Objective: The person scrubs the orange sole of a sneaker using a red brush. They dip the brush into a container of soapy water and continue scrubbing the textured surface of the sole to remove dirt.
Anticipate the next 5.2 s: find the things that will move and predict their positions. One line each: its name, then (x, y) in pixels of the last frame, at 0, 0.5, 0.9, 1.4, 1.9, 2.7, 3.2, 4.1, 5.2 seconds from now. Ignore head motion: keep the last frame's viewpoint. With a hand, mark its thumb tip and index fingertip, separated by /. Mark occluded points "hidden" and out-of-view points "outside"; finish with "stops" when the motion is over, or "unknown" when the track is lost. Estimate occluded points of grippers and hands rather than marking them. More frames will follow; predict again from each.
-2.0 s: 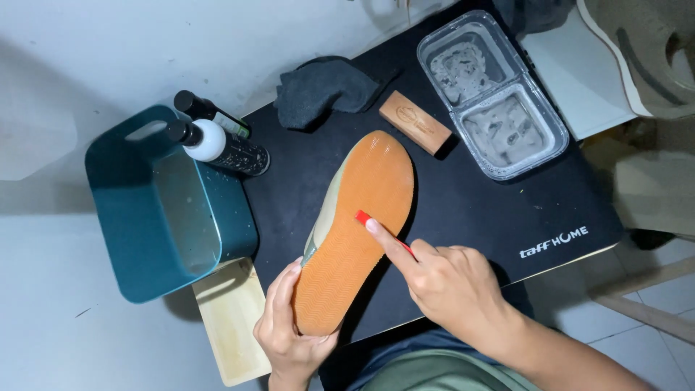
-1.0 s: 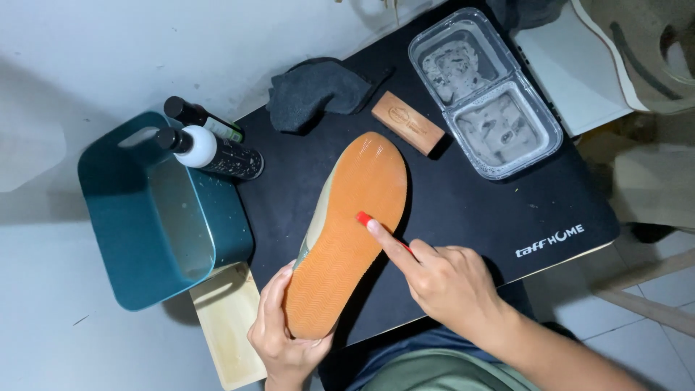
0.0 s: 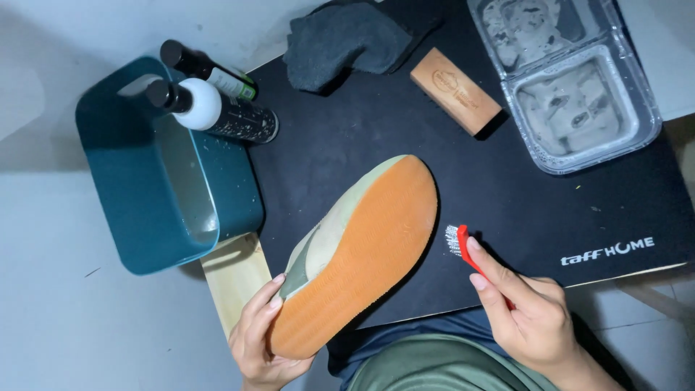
sneaker with orange sole: (350, 258) (349, 257) (347, 257) (349, 259) (340, 263) (322, 272) (318, 272) (318, 277) (316, 369)
small red brush: (484, 269) (477, 273) (477, 274) (479, 277) (481, 281) (482, 279) (480, 279) (480, 282) (482, 286)
left hand: (318, 327)/(277, 302) (336, 338)/(271, 304) (331, 340)/(263, 310) (341, 335)/(301, 311) (310, 337)/(284, 316) (288, 345)/(255, 340) (268, 356)/(225, 356) (359, 301)/(328, 257) outside
right hand: (482, 278)/(476, 246) (474, 280)/(467, 250) (471, 281)/(466, 252) (474, 282)/(466, 252) (477, 285)/(470, 257) (475, 284)/(471, 257) (472, 286)/(473, 257) (471, 285)/(469, 255) (474, 295)/(470, 260)

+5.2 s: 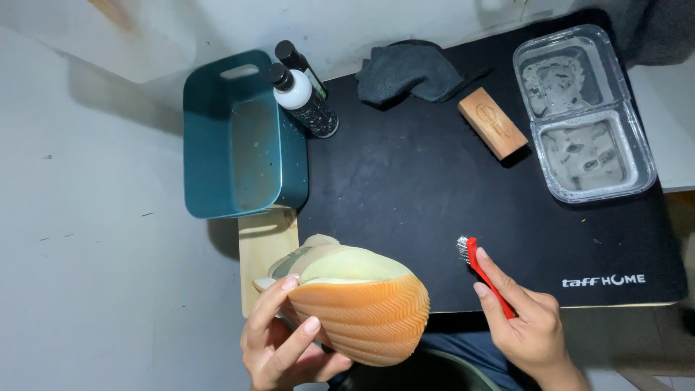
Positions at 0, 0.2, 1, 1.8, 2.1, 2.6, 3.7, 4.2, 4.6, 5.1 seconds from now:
sneaker with orange sole: (347, 302) (346, 302) (375, 240) (369, 239) (369, 239) (373, 241) (356, 247) (353, 247) stops
small red brush: (490, 280) (490, 281) (601, 235) (623, 195) (625, 197) (624, 221) (617, 205) (479, 263) (470, 260) (476, 254)
left hand: (348, 348)/(312, 318) (344, 346)/(311, 317) (405, 277)/(398, 229) (400, 277)/(393, 228) (402, 276)/(393, 228) (409, 279)/(399, 229) (387, 286)/(371, 217) (376, 283)/(364, 215) (379, 279)/(365, 214) (371, 281)/(365, 211)
right hand: (482, 289)/(484, 256) (482, 289)/(484, 256) (606, 250)/(601, 209) (633, 212)/(606, 174) (624, 209)/(611, 175) (627, 213)/(615, 180) (607, 182)/(629, 232) (426, 262)/(469, 273) (420, 264)/(468, 273) (428, 262)/(476, 268)

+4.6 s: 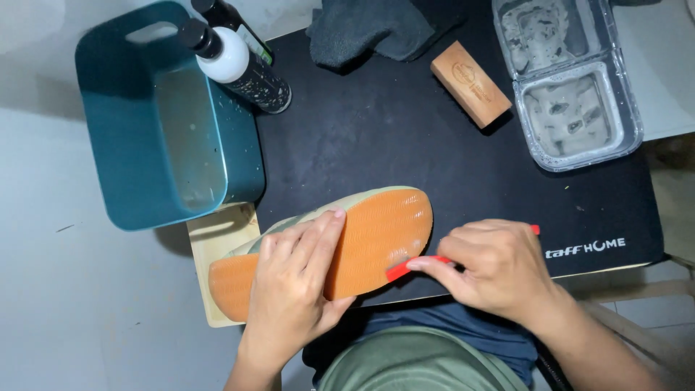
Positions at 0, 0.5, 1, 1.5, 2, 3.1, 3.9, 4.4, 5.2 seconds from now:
small red brush: (462, 254) (468, 247) (433, 263) (482, 234) (456, 238) (435, 243) (455, 227) (487, 235) (443, 262)
left hand: (362, 285)/(339, 214) (353, 285)/(339, 210) (372, 281)/(338, 211) (365, 283)/(340, 212) (371, 279)/(342, 210) (369, 279)/(345, 209) (378, 282)/(348, 210) stops
right hand: (407, 264)/(460, 268) (415, 260)/(468, 261) (384, 281)/(421, 277) (430, 250)/(484, 248) (403, 253)/(452, 253) (383, 253)/(427, 258) (407, 236)/(406, 233) (436, 238)/(495, 250) (391, 274)/(436, 278)

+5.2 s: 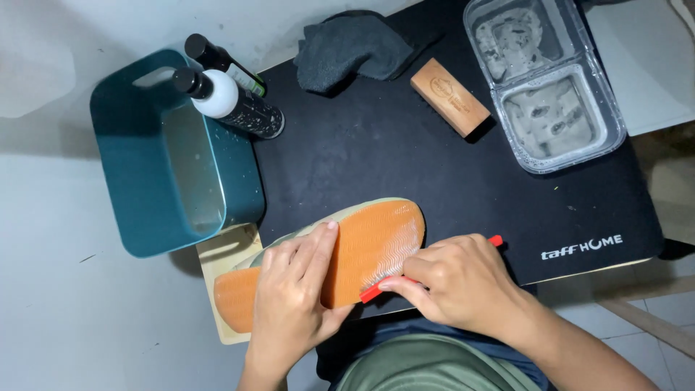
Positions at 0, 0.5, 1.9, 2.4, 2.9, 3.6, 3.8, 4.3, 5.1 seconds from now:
small red brush: (430, 269) (474, 241) (475, 232) (436, 265) (474, 235) (474, 231) (421, 262) (472, 233) (438, 267)
right hand: (380, 283)/(425, 285) (426, 249)/(481, 255) (426, 238)/(482, 249) (387, 276)/(430, 281) (427, 240)/(483, 248) (424, 234)/(471, 244) (371, 273)/(402, 275) (424, 235)/(466, 247) (392, 281)/(430, 278)

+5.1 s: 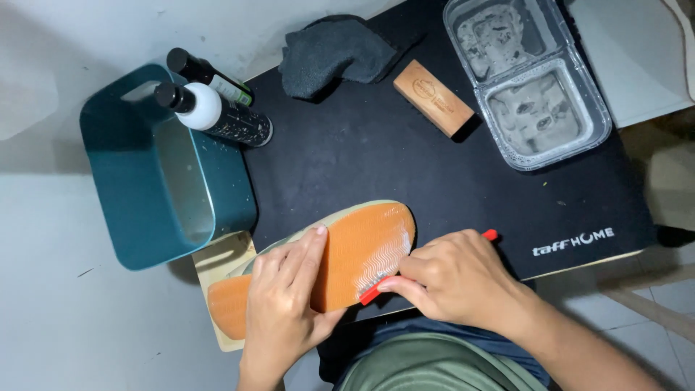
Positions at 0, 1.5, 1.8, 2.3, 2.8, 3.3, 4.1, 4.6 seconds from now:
small red brush: (428, 267) (465, 233) (449, 246) (449, 245) (470, 226) (427, 264) (445, 248) (441, 254)
right hand: (383, 283)/(421, 278) (419, 244)/(469, 249) (403, 257)/(454, 260) (401, 261)/(451, 260) (424, 238)/(475, 242) (380, 280)/(421, 277) (390, 259)/(445, 266) (388, 266)/(429, 271)

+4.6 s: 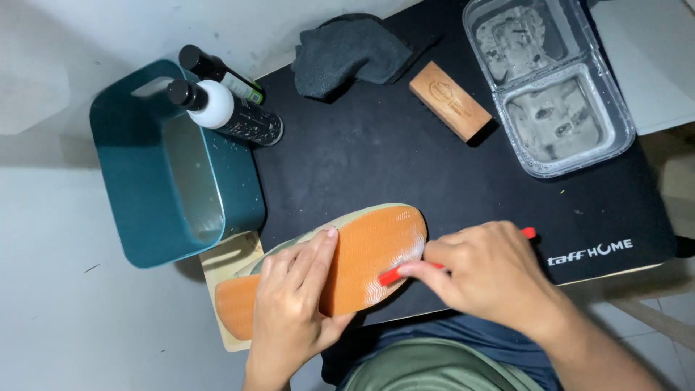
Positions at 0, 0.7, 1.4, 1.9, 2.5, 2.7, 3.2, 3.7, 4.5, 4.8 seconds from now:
sneaker with orange sole: (326, 268) (326, 273) (323, 275) (316, 275) outside outside outside outside outside outside
small red brush: (456, 258) (438, 262) (423, 271) (491, 251) (497, 384) outside outside outside outside outside
left hand: (367, 301)/(332, 232) (365, 305)/(332, 236) (365, 303)/(330, 237) (352, 316)/(323, 242) outside outside outside outside outside outside
right hand: (400, 269)/(443, 275) (381, 276)/(426, 279) (367, 288)/(414, 289) (470, 241)/(483, 272) outside/(457, 376) outside outside outside outside outside

